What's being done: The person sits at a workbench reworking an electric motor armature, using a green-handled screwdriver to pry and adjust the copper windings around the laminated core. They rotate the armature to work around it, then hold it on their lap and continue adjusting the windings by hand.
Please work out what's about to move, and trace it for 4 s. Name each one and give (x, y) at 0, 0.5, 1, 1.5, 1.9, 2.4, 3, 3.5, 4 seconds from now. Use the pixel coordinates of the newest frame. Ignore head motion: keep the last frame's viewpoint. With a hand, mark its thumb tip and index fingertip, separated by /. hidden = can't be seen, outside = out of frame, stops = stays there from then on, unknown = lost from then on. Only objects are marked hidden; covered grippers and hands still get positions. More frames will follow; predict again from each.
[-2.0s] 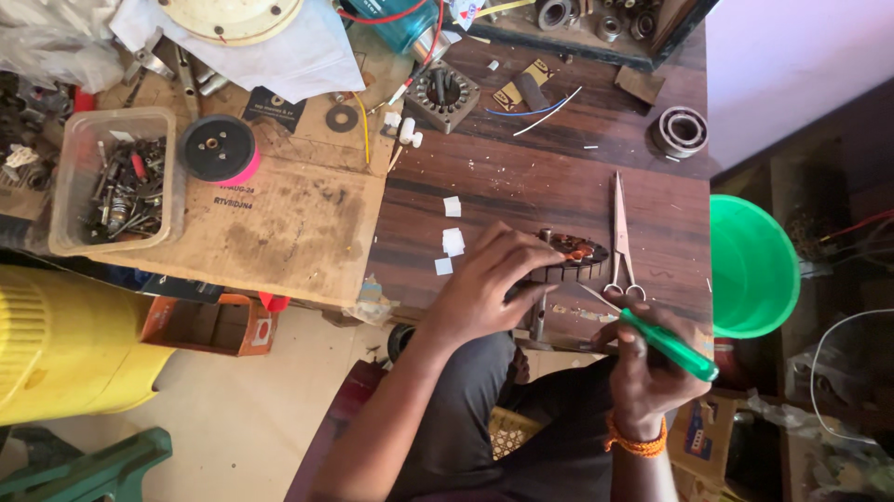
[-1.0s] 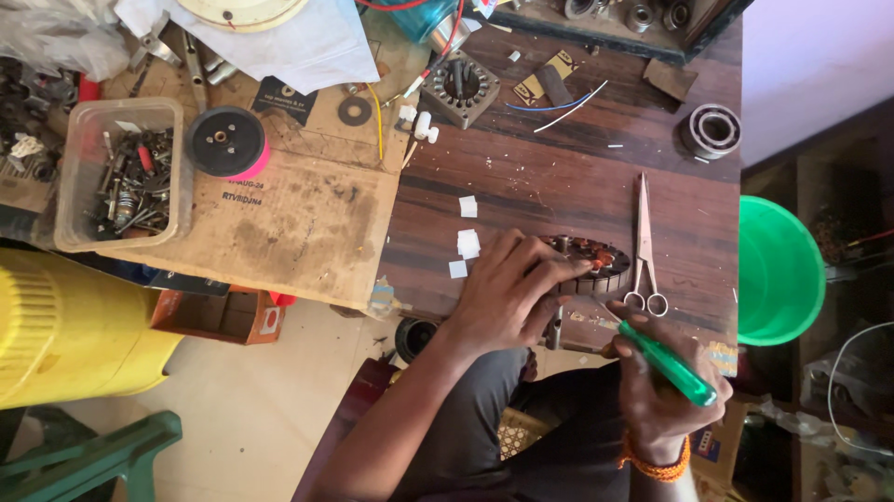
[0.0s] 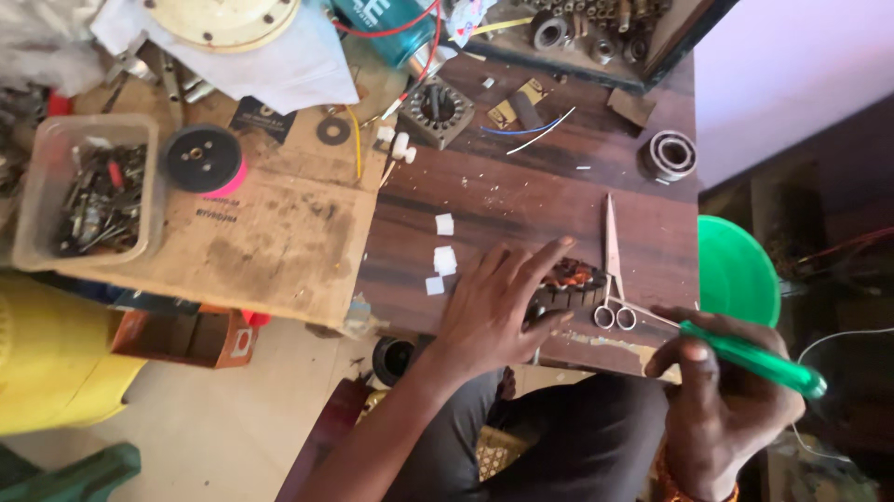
green-handled screwdriver: (729, 349) (651, 343) (654, 334) (734, 341) (820, 417) (681, 386) (635, 365) (623, 373) (714, 401)
copper-wound motor armature: (559, 283) (555, 292) (552, 296) (553, 289) (543, 313) (555, 290) (561, 292) (557, 291) (554, 287)
left hand: (565, 318)/(562, 240) (548, 342)/(572, 292) (541, 347)/(568, 294) (519, 311)/(547, 272) (507, 334)/(540, 304) (531, 314)/(563, 276) (549, 326)/(574, 289) (532, 316)/(564, 292) (564, 335)/(571, 279)
right hand: (683, 337)/(691, 325) (614, 339)/(629, 315) (617, 324)/(629, 308) (718, 340)/(703, 329) (799, 427)/(782, 424) (659, 378)/(665, 357) (609, 352)/(624, 334) (599, 354)/(608, 344) (681, 388)/(695, 364)

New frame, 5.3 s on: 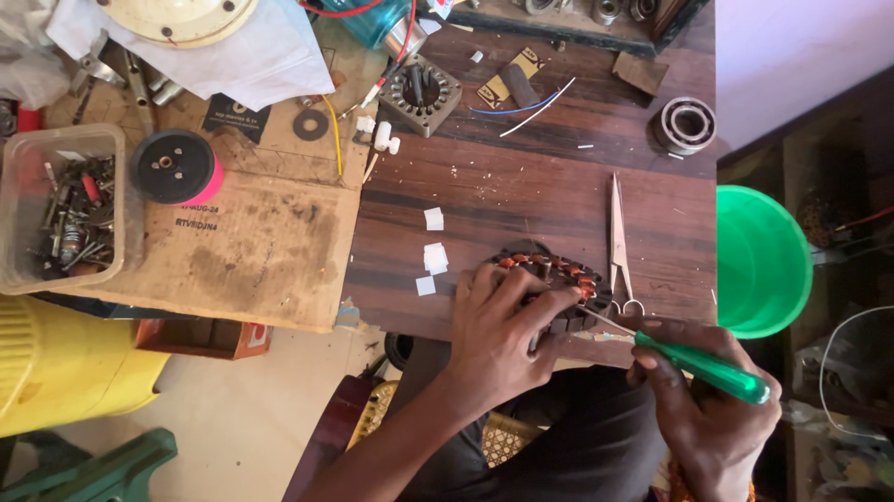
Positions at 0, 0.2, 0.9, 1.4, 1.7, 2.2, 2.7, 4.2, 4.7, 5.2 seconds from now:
green-handled screwdriver: (677, 354) (665, 348) (649, 334) (706, 390) (677, 386) (649, 371) (624, 364) (785, 375) (771, 379) (669, 381)
copper-wound motor armature: (550, 287) (551, 287) (548, 285) (557, 280) (563, 272) (556, 277) (556, 277) (554, 285) (561, 279) (561, 278)
left hand: (564, 336)/(573, 297) (562, 333)/(573, 297) (555, 331)/(574, 292) (534, 309)/(548, 273) (532, 297)/(559, 269) (543, 312)/(569, 278) (544, 309)/(566, 277) (537, 322)/(544, 279) (550, 317)/(553, 276) (534, 316)/(546, 272)
right hand: (638, 350)/(654, 327) (628, 343)/(642, 319) (608, 325)/(619, 306) (674, 383)/(684, 357) (650, 382)/(663, 351) (619, 359)/(636, 335) (593, 347)/(606, 326) (761, 370)/(760, 346) (739, 371)/(739, 348) (638, 368)/(650, 347)

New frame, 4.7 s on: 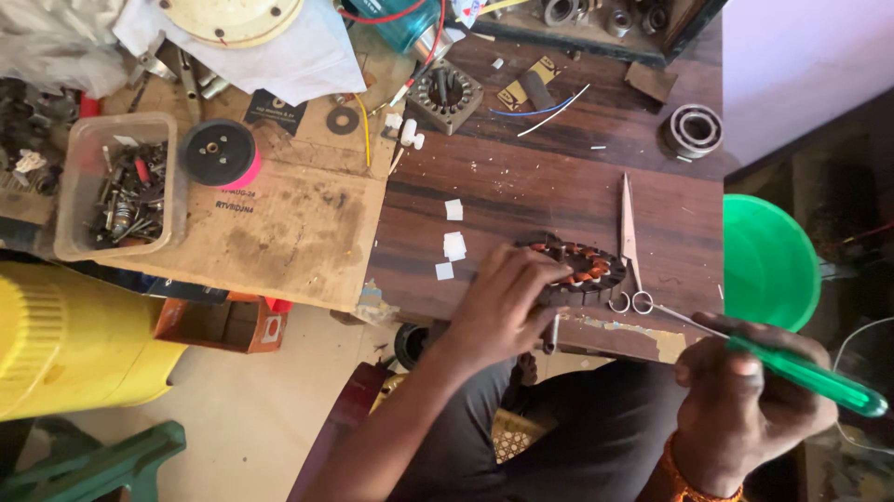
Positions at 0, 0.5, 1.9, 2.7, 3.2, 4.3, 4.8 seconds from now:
green-handled screwdriver: (774, 361) (676, 368) (668, 337) (678, 321) (740, 325) (645, 369) (631, 357)
left hand: (561, 310)/(565, 267) (547, 307)/(559, 261) (581, 317)/(587, 258) (565, 307)/(593, 269) (547, 294)/(563, 257) (549, 304)/(567, 262) (544, 301)/(566, 267)
right hand: (743, 352)/(744, 334) (646, 355)/(659, 336) (631, 324)/(645, 301) (635, 307)/(647, 291) (707, 317)/(708, 300) (618, 340)/(637, 323) (599, 327)/(610, 314)

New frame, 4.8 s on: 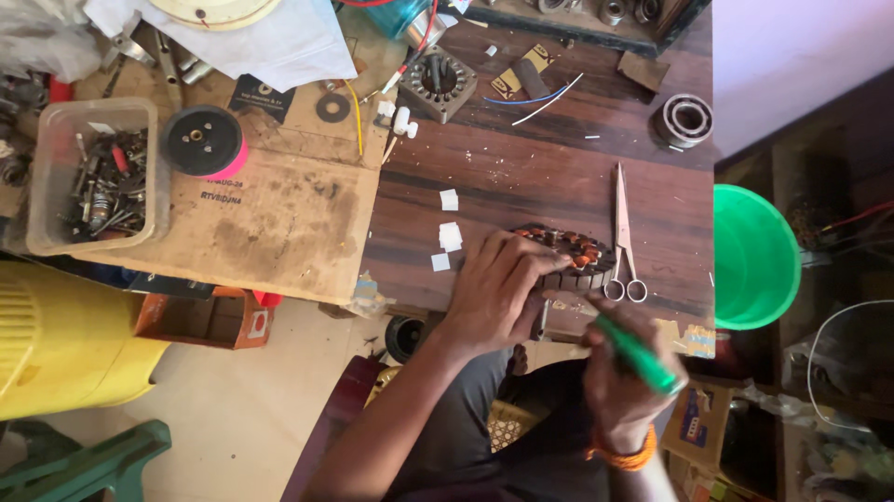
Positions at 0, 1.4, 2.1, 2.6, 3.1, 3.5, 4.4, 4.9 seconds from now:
green-handled screwdriver: (626, 344) (654, 295) (773, 342) (680, 349) (638, 353) (610, 357) (706, 373) (646, 348)
copper-wound motor armature: (563, 257) (561, 261) (571, 263) (562, 259) (562, 263) (561, 268) (536, 277) (552, 280)
left hand: (539, 290)/(561, 256) (542, 302)/(572, 263) (535, 294)/(549, 251) (531, 277)/(558, 249) (549, 301)/(571, 259) (537, 301)/(564, 268) (526, 317)/(530, 285) (535, 320)/(560, 283)
right hand: (594, 315)/(604, 302) (614, 291)/(625, 271) (735, 335)/(734, 316) (646, 337)/(658, 314) (609, 327)/(621, 310) (582, 326)/(598, 315) (666, 369)/(672, 351) (611, 345)/(628, 320)

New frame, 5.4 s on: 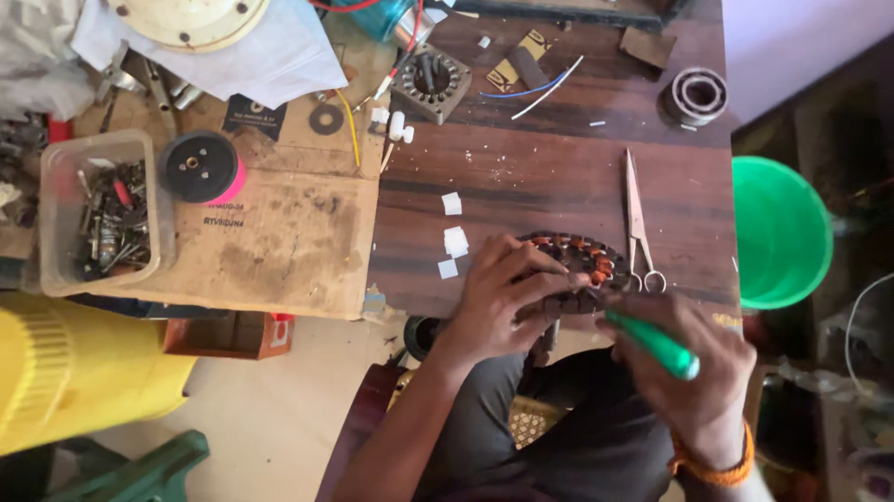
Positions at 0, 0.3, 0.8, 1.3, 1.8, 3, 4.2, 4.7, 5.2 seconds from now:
green-handled screwdriver: (640, 332) (665, 305) (763, 283) (736, 261) (732, 261) (665, 219) stops
copper-wound motor armature: (566, 273) (566, 273) (570, 264) (570, 262) (570, 268) (621, 269) (718, 331) (681, 278) (588, 229)
black round cap: hidden hidden hidden hidden hidden hidden (557, 280) (499, 191) (487, 185)
left hand: (553, 307)/(581, 277) (551, 307)/(571, 275) (536, 289)/(554, 244) (552, 298)/(560, 252) (550, 300)/(567, 272) (570, 301)/(603, 291) (604, 329)/(626, 282) (531, 224)/(513, 177) (510, 334)/(504, 321)
right hand: (612, 326)/(621, 294) (626, 304)/(635, 286) (748, 281)/(739, 274) (718, 265)/(713, 255) (709, 259)/(708, 255) (694, 292)/(667, 245) (697, 418)/(776, 232) (664, 364)/(711, 183) (567, 310)/(590, 136)

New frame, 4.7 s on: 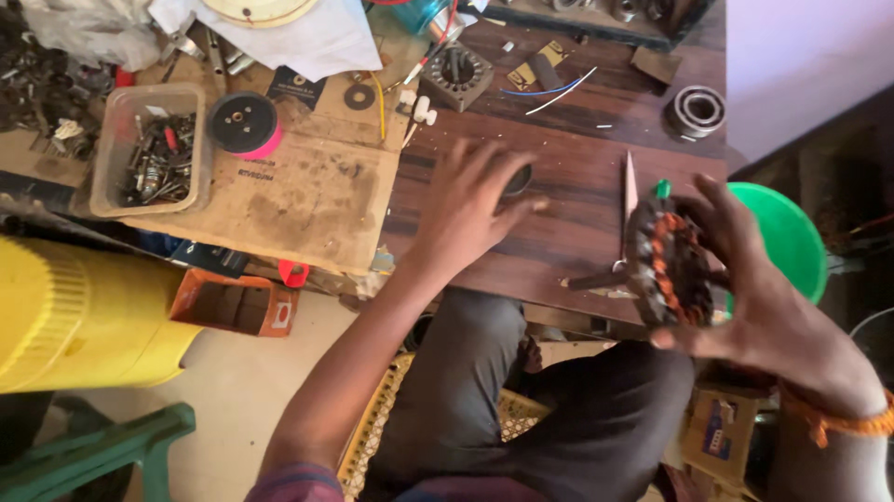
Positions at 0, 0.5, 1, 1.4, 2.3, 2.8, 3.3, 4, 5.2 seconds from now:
copper-wound motor armature: (670, 265) (589, 214) (605, 218) (603, 210) (606, 212) (572, 228) (561, 235) (559, 242) (562, 247)
black round cap: (511, 177) (501, 168) (520, 170) (526, 217) (535, 236) (504, 227) (502, 232) hidden hidden
left hand: (538, 210)/(526, 165) (509, 297)/(505, 282) (531, 207)/(561, 117) (531, 253)/(537, 149) (546, 262)/(540, 170) (529, 227)/(482, 153) (526, 233)/(471, 161) (562, 205)/(560, 178) (509, 290)/(594, 197)
right hand: (649, 344)/(703, 180) (564, 287)/(598, 131) (582, 286)/(627, 141) (579, 282)/(636, 128) (582, 284)/(640, 127) (547, 295)/(616, 158) (542, 296)/(591, 169) (582, 247)/(596, 214) (642, 272)/(646, 256)

